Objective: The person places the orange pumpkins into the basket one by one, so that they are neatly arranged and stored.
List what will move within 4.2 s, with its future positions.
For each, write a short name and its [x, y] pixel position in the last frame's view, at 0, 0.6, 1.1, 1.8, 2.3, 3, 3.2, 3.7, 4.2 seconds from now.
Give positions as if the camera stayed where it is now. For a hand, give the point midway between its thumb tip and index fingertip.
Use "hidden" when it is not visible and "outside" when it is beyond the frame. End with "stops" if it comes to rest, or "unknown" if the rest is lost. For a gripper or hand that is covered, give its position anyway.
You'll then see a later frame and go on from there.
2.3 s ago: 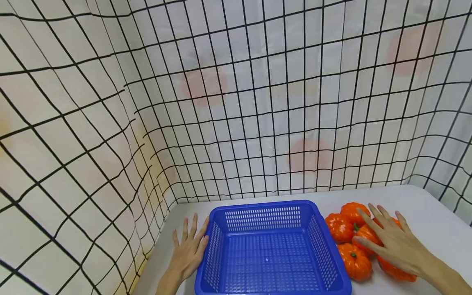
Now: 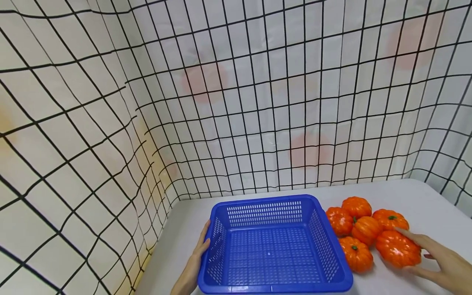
small orange pumpkin: [398, 249] [367, 223] [330, 211] [292, 207] [274, 209] [269, 212] [265, 213] [255, 215] [249, 218]
right hand: [402, 249] [370, 218] [333, 207] [295, 204] [278, 207] [272, 212] [269, 212] [259, 216] [251, 218]

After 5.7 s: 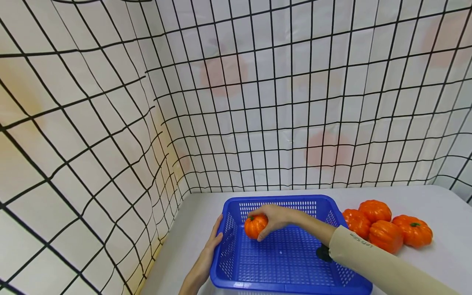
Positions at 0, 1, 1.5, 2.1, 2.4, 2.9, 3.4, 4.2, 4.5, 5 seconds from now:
small orange pumpkin: [412, 231] [412, 231] [412, 231] [412, 231] [412, 231] [412, 231] [412, 231] [415, 230] [419, 224] [415, 212]
right hand: [256, 227] [254, 228] [254, 218] [315, 193] [376, 206] [424, 223] [421, 227] [416, 224] [420, 219] [418, 208]

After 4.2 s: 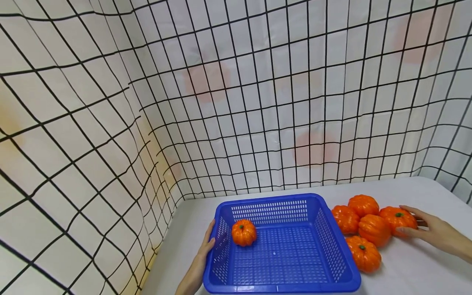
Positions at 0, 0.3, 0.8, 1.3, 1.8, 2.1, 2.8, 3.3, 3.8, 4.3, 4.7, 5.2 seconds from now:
small orange pumpkin: [398, 221] [401, 215] [396, 204] [379, 195] [354, 191] [339, 188] [300, 187] [279, 195] [262, 200] [253, 208] [259, 218] [267, 227]
right hand: [402, 216] [405, 211] [403, 200] [384, 190] [360, 185] [347, 182] [307, 182] [285, 189] [266, 195] [258, 203] [263, 214] [271, 224]

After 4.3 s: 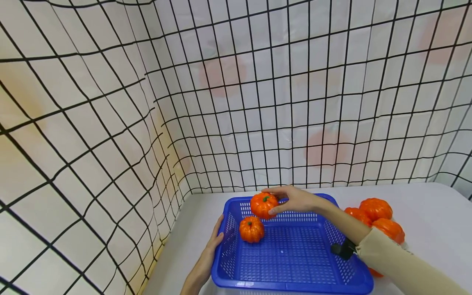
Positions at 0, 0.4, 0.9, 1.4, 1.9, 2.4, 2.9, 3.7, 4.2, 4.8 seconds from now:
small orange pumpkin: [264, 206] [269, 216] [277, 226] [277, 229] stops
right hand: [268, 201] [273, 212] [280, 222] [281, 227] [282, 227] [280, 221] [300, 187] [386, 211] [385, 221] [383, 224]

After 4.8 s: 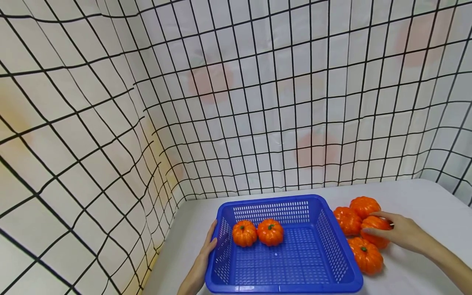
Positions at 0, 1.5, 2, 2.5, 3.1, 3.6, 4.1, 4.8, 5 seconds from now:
small orange pumpkin: [377, 232] [397, 242] [395, 240] [375, 205] [329, 187] [298, 186] [277, 195] [286, 212] [288, 217]
right hand: [371, 221] [393, 233] [392, 230] [377, 198] [333, 181] [300, 181] [281, 189] [287, 206] [290, 213]

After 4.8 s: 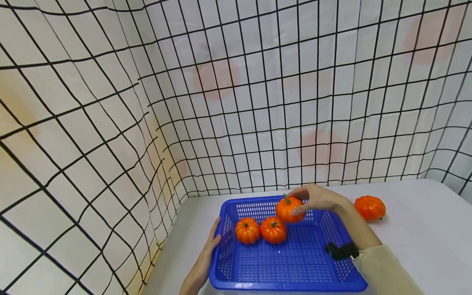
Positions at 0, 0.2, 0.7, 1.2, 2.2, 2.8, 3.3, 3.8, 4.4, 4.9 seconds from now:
small orange pumpkin: [291, 210] [293, 215] [301, 225] [300, 229] stops
right hand: [291, 204] [294, 211] [301, 221] [301, 225] [304, 223] [318, 188] [375, 182] [383, 202] [379, 205] [379, 205]

